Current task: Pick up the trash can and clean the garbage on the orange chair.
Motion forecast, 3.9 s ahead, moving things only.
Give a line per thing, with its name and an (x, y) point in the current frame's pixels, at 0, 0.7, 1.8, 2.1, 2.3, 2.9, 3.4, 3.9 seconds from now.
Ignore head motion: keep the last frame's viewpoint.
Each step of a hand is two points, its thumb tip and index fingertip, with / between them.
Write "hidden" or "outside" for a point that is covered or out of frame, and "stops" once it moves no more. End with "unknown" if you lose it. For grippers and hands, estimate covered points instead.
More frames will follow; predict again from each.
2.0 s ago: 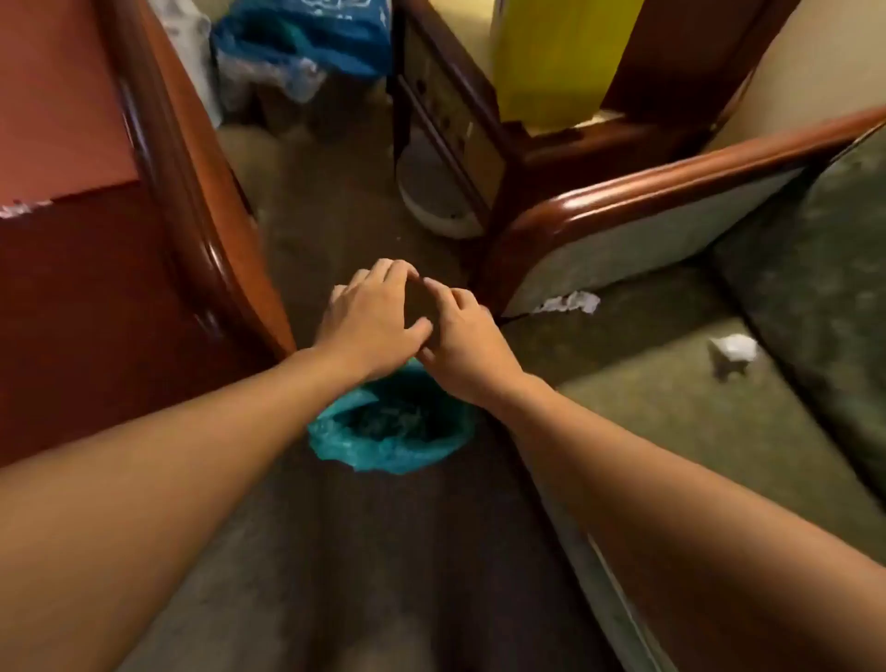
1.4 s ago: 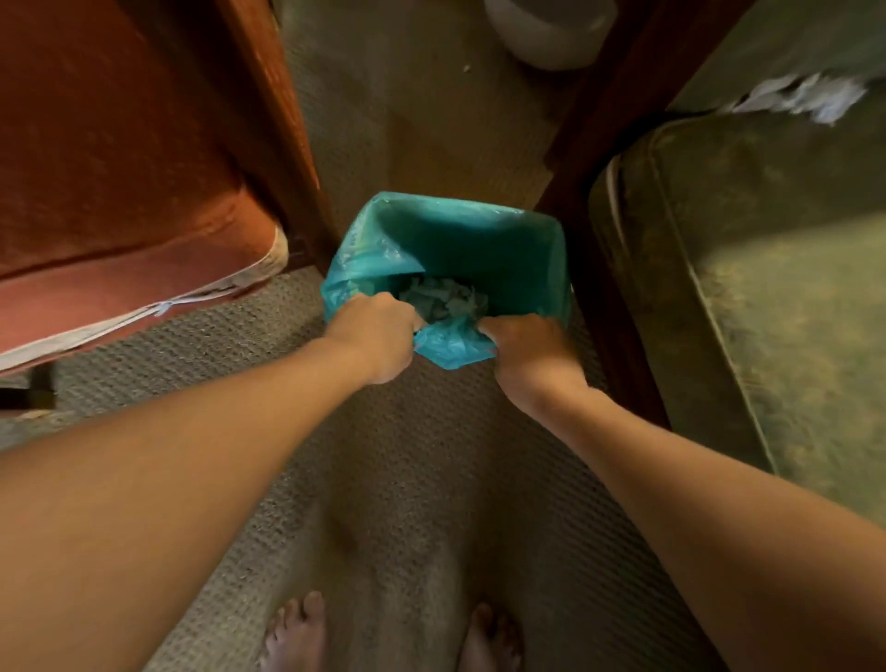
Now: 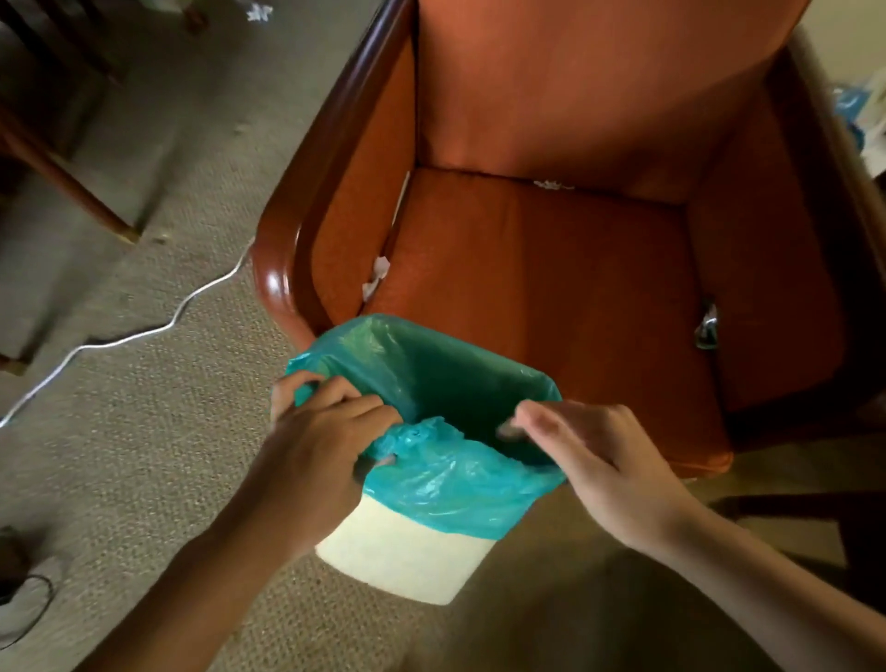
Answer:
white trash can with teal liner: (422, 450) (449, 427) (443, 416) (443, 411) (434, 419) (442, 437) (445, 401) (453, 357)
left hand: (375, 476)/(394, 439) (404, 426)/(415, 381) (399, 418)/(416, 385) (400, 427)/(414, 386) (416, 420)/(417, 373) (414, 426)/(405, 392) (419, 384)/(413, 348) (426, 389)/(412, 339)
right hand: (524, 413)/(525, 456) (703, 332)/(706, 338) (345, 308)/(369, 276) (372, 283)/(382, 274) (375, 279)/(377, 276) (498, 385)/(477, 395) (409, 239)/(403, 242) (381, 220)/(389, 202)

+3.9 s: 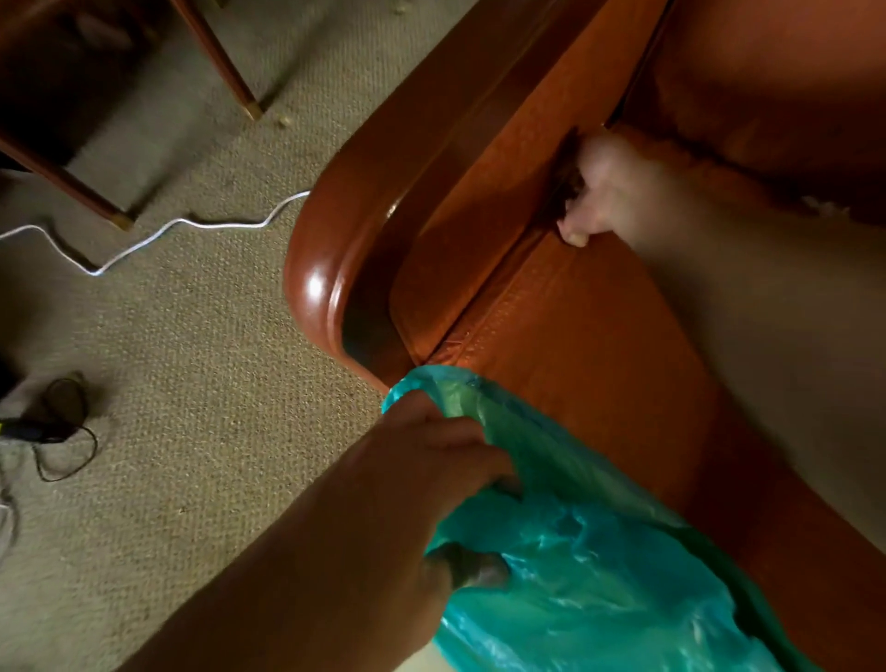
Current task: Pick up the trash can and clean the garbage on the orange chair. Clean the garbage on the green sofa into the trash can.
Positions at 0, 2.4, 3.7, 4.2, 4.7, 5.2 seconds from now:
white trash can with teal liner: (588, 561) (574, 595) hidden hidden outside outside
ragged white tissue scrap: (825, 206) (754, 315) hidden hidden hidden hidden
left hand: (512, 611)/(522, 490) (538, 558)/(501, 469) unknown
right hand: (533, 190)/(553, 165) (733, 331)/(722, 322) unknown

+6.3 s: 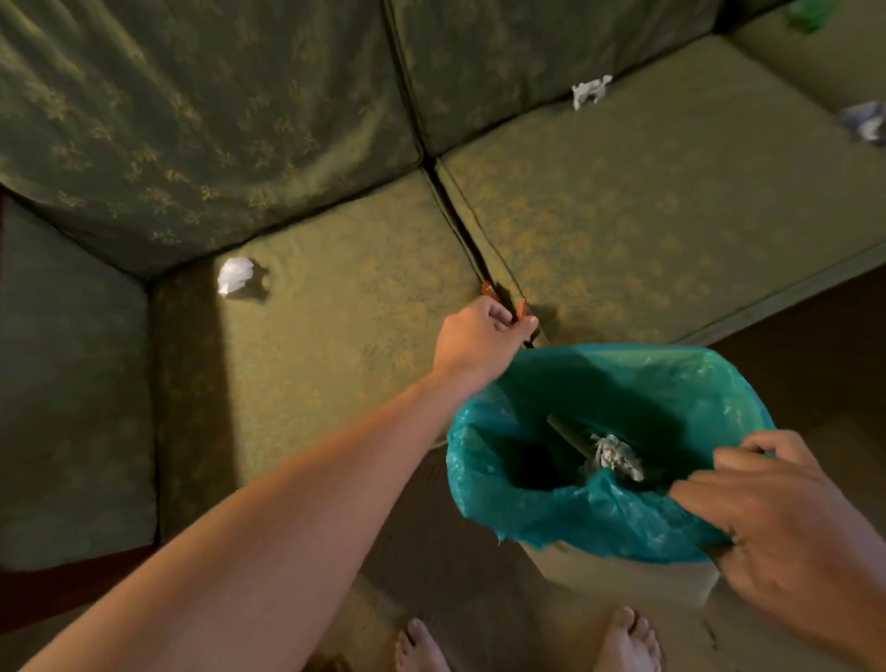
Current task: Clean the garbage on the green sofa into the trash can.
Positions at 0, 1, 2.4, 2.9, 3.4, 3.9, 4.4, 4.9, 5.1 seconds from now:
white trash can with teal liner: (609, 464) (634, 423) (535, 388) (877, 380) outside outside outside outside outside
white paper ball: (235, 276) (235, 276) (394, 293) outside hidden hidden hidden hidden hidden
red snack wrapper: (521, 310) (610, 427) (790, 356) (790, 356) (790, 356) (790, 356) (790, 356) hidden hidden
purple and white wrapper: (864, 121) (864, 121) (864, 121) (864, 121) (864, 121) (861, 143) (763, 183) outside outside
left hand: (536, 316)/(514, 326) (624, 393)/(611, 376) (414, 297)/(409, 288) outside outside outside (877, 106)/(872, 121) outside outside
right hand: (749, 570)/(716, 554) (760, 457)/(744, 477) (637, 389)/(577, 378) outside outside outside outside outside outside

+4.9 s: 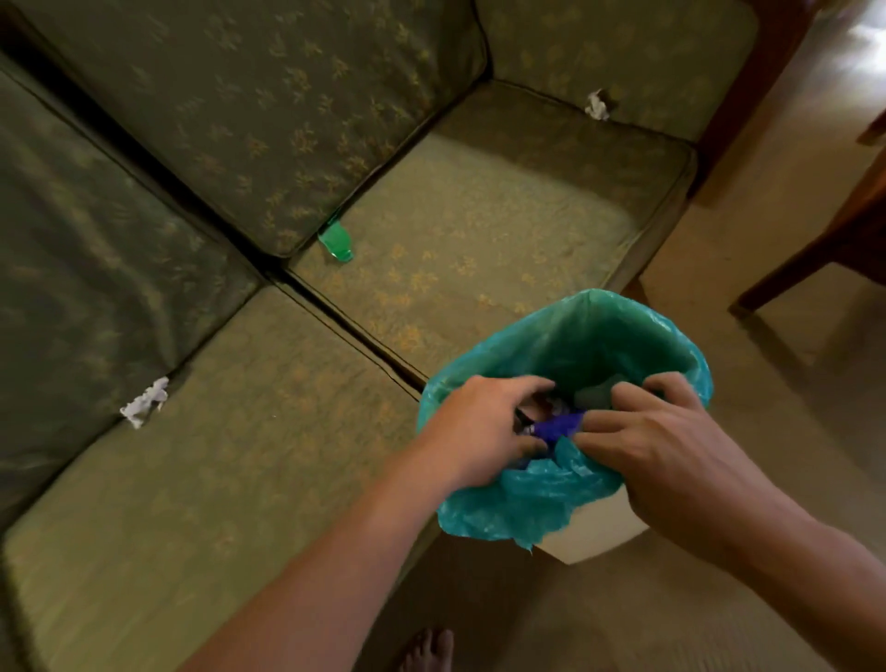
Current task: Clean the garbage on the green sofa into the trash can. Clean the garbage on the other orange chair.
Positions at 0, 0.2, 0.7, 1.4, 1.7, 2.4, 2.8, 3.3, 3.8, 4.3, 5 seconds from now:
white trash can with teal liner: (568, 423) (562, 416) (520, 406) (510, 399) (528, 398) (504, 381) (516, 388) (682, 412) outside (783, 156) (764, 173)
purple and white wrapper: (554, 427) (525, 453) (525, 453) (525, 453) (525, 453) (525, 453) (525, 453) (525, 453) (525, 453) (525, 453) hidden
twisted white tissue: (144, 402) (144, 402) (144, 402) (277, 359) (533, 385) (537, 426) stops
slim green wrapper: (336, 241) (336, 241) (336, 241) (336, 241) (336, 241) (336, 241) (455, 238) (564, 442) outside stops
crumpled white tissue: (597, 105) (597, 105) (597, 105) (597, 105) (597, 105) (597, 105) (597, 105) (597, 105) (597, 105) (597, 105) (685, 97)
left hand: (541, 443)/(554, 388) (454, 397)/(473, 368) (185, 391)/(136, 416) (278, 351)/(271, 363) (485, 375)/(486, 362) (348, 249)/(343, 265) (426, 273)/(431, 294) (643, 391)/(623, 371) outside (623, 118)/(607, 132) (695, 86)/(679, 102)
right hand: (618, 479)/(579, 473) (614, 476)/(573, 472) (583, 408)/(534, 404) (548, 415)/(502, 400) (554, 406)/(522, 406) (541, 371)/(518, 370) (551, 388)/(534, 404) (715, 468)/(721, 463) outside (788, 193)/(771, 186) (795, 214)/(778, 204)

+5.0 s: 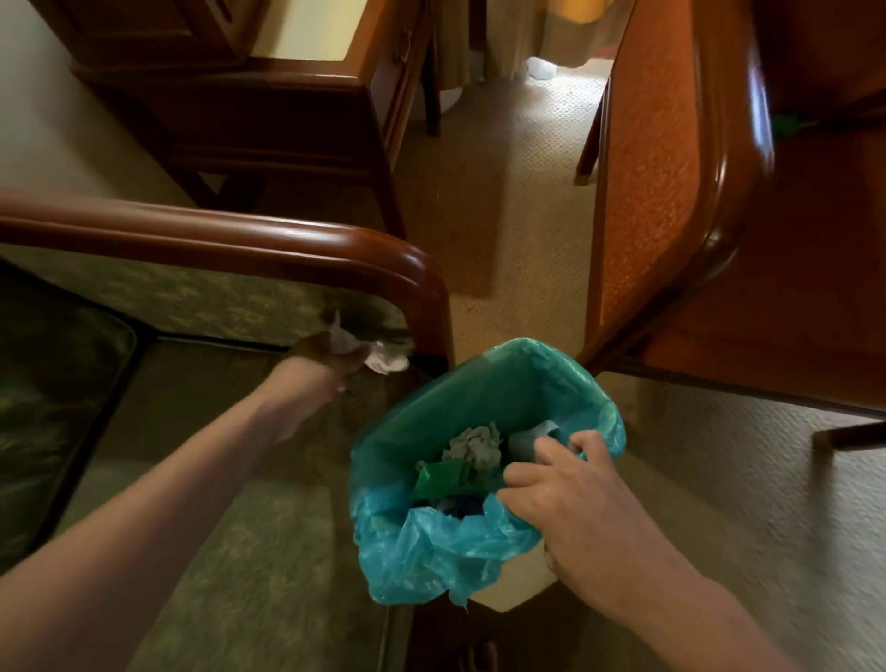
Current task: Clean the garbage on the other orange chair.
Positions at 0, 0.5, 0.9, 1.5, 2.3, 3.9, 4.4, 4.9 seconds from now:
white trash can with teal liner: (482, 474) (706, 464) outside outside outside hidden hidden (854, 331)
crumpled white tissue: (371, 352) (748, 464) hidden hidden hidden hidden hidden hidden
green snack bag with white label: (788, 125) (788, 125) (788, 125) (788, 125) (788, 125) (788, 125) (819, 155) (863, 196)
left hand: (372, 346)/(370, 351) (839, 540)/(734, 499) outside outside (819, 375)/(863, 326) unknown
right hand: (534, 528)/(509, 538) (756, 547)/(737, 533) outside outside (732, 220)/(737, 227) unknown

